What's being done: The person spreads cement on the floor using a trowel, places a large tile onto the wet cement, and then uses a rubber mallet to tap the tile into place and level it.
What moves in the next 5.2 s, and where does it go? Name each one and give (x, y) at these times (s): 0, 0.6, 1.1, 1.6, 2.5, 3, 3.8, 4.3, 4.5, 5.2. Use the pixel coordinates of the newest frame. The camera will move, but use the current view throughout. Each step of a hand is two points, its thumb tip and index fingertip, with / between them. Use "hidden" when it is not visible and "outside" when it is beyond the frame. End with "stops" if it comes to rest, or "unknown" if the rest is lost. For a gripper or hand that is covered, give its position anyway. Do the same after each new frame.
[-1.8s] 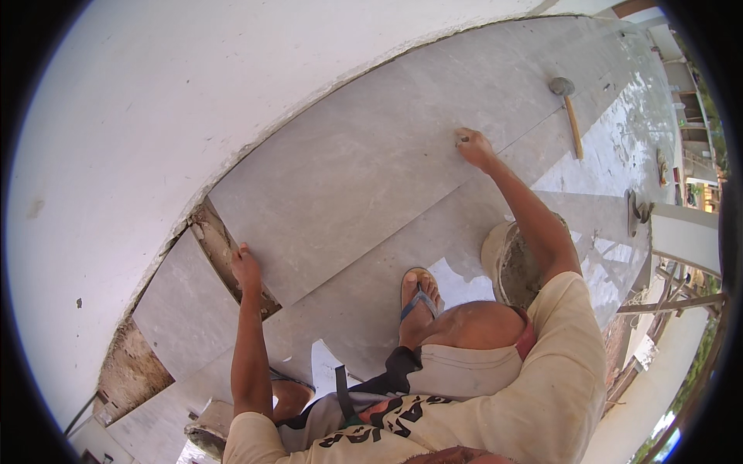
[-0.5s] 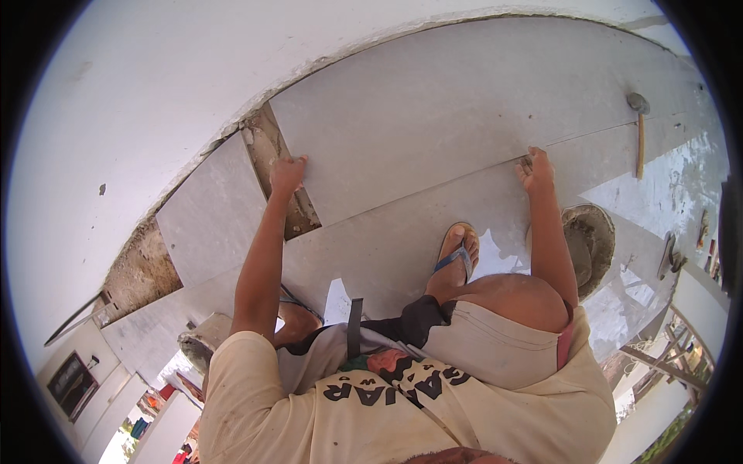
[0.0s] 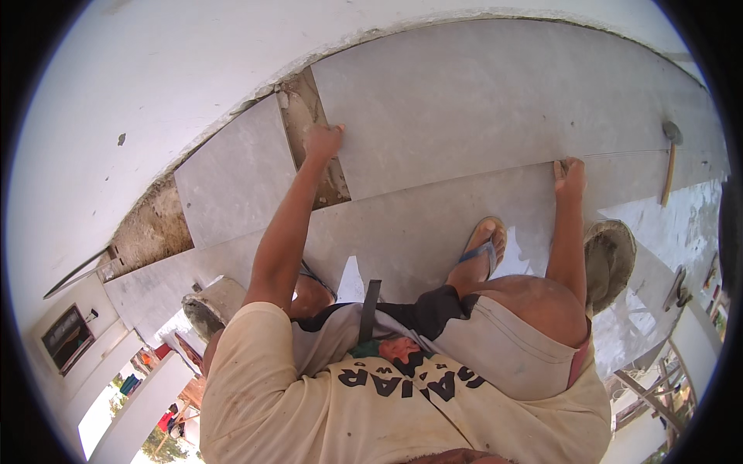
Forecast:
rubber mallet with wooden handle: (672, 153) (672, 153) (672, 153) (672, 153) (672, 153) (672, 153) (667, 148) (618, 147) (585, 187) (560, 188)
bucket of wet cement: (605, 264) (605, 264) (606, 273) (626, 287) (620, 279) stops
left hand: (342, 127)/(332, 142) (335, 124)/(324, 136) (439, 144)/(431, 119) (478, 169)/(484, 133) (480, 168)/(485, 130) (483, 167)/(485, 126) (492, 175)/(488, 133) (492, 169)/(491, 127) stops
right hand: (573, 158)/(568, 156) (557, 161)/(558, 152) (551, 201)/(566, 194) (565, 233)/(581, 223) (484, 243)/(493, 222) (643, 175)/(643, 161) (655, 166)/(657, 173) (614, 157)/(606, 156) (579, 201)/(568, 200) (555, 206)/(536, 209)

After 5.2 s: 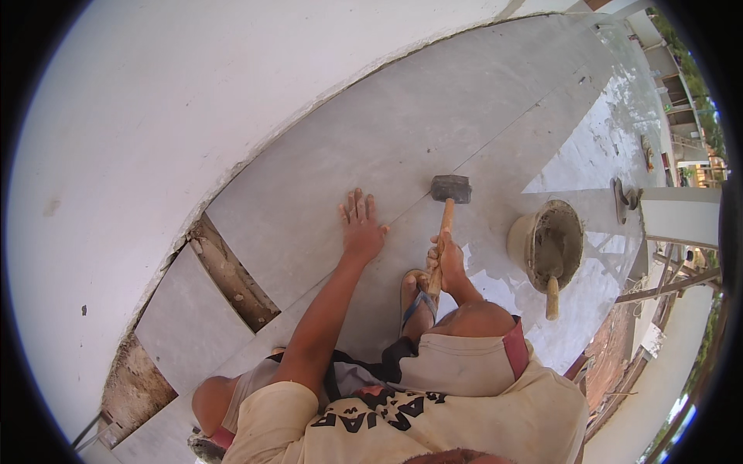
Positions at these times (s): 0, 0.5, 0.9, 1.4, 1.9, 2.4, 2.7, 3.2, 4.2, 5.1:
rubber mallet with wooden handle: (448, 210) (441, 180) (425, 159) (412, 137) (298, 161) (277, 208) (281, 196) (291, 182) (358, 125) (432, 192)
left hand: (387, 224)/(368, 194) (387, 224)/(369, 192) (387, 225)/(371, 192) (380, 225)/(354, 192) (361, 219)/(326, 197) (364, 223)/(335, 204) (362, 223)/(333, 202) (360, 221)/(325, 199) (357, 223)/(320, 200) unknown
right hand: (449, 228)/(436, 240) (450, 203)/(450, 204) (434, 187)/(440, 185) (422, 172)/(428, 170) (338, 186)/(339, 173) (316, 213)/(317, 197) (312, 212)/(310, 197) (328, 198)/(331, 183) (377, 166)/(383, 161) (417, 206)/(423, 201)

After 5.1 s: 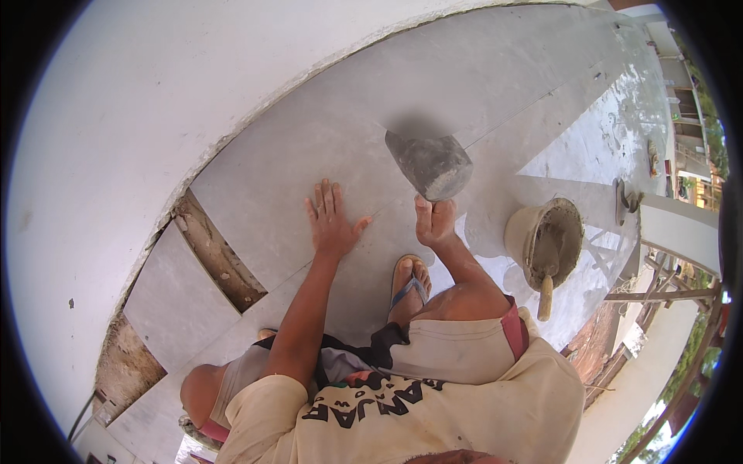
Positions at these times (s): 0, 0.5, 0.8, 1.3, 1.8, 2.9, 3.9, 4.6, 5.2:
rubber mallet with wooden handle: (432, 180) (412, 175) (426, 184) (438, 119) (390, 111) (272, 222) (345, 142) (407, 173) (414, 167)
right hand: (414, 193)/(421, 187) (413, 193)/(421, 191) (419, 198)/(426, 186) (430, 160)/(425, 154) (399, 140)/(403, 147) (299, 228)/(303, 211) (352, 178)/(365, 165) (408, 207)/(417, 199) (413, 198)/(419, 193)

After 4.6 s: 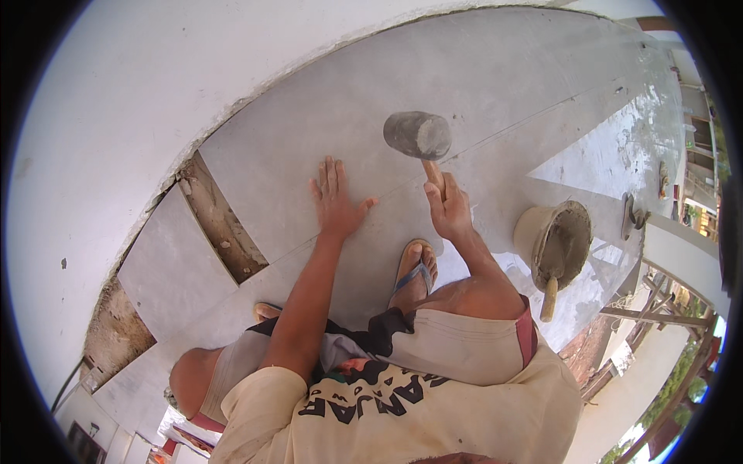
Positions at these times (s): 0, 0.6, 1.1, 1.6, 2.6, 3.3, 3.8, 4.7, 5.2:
rubber mallet with wooden handle: (426, 157) (435, 151) (424, 185) (424, 128) (421, 70) (415, 51) (394, 84) (416, 124) (416, 124)
right hand: (424, 190)/(434, 184) (432, 180)/(437, 177) (411, 206)/(422, 195) (425, 158)/(434, 151) (428, 84)/(438, 91) (419, 79)/(430, 81) (400, 110)/(412, 111) (467, 154)/(471, 138) (475, 156)/(479, 141)

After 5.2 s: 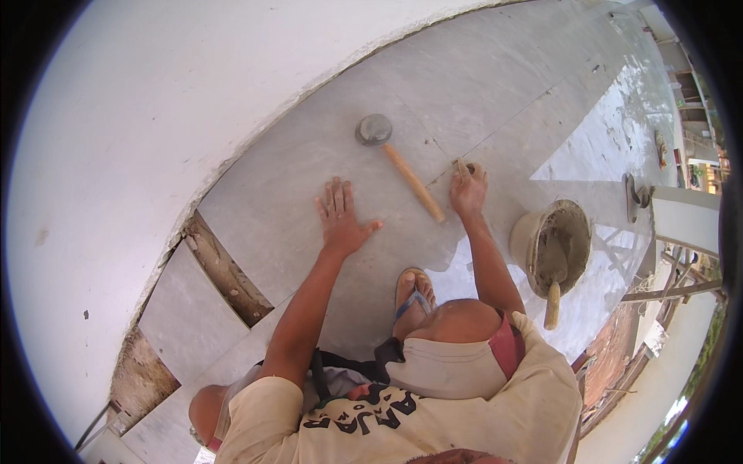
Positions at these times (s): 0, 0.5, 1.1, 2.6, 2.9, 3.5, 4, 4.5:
rubber mallet with wooden handle: (392, 154) (392, 154) (389, 149) (232, 216) (254, 233) (239, 168) (315, 104) (356, 108)
right hand: (457, 175)/(458, 159) (462, 175)/(460, 159) (401, 177)/(411, 164) (275, 217)/(272, 198) (286, 227)/(283, 210) (272, 183)/(274, 162) (337, 145)/(348, 136) (374, 146)/(385, 150)

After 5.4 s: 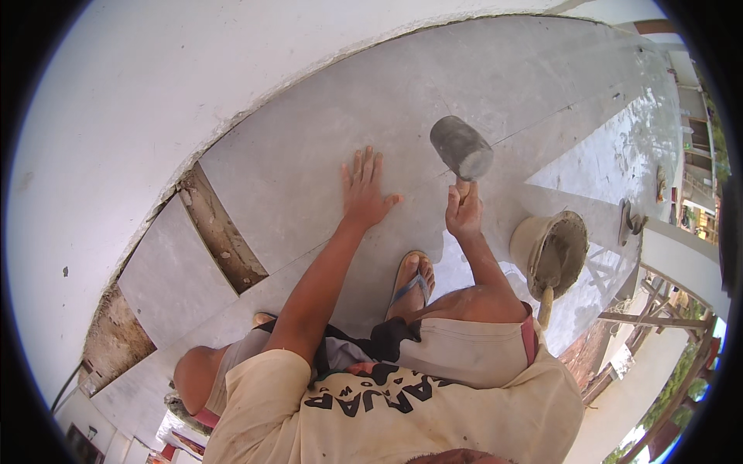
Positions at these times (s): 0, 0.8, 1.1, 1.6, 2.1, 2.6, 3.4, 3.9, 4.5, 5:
rubber mallet with wooden handle: (463, 166) (445, 108) (420, 82) (411, 95) (411, 115) (385, 173) (367, 179) (355, 179) (419, 83) (396, 90)
right hand: (449, 185)/(457, 183) (446, 142)/(451, 143) (425, 109)/(435, 110) (416, 123)/(426, 122) (416, 142)/(424, 144) (391, 199)/(400, 189) (384, 209)/(394, 202) (375, 211)/(385, 205) (414, 124)/(422, 124) (398, 120)/(408, 125)

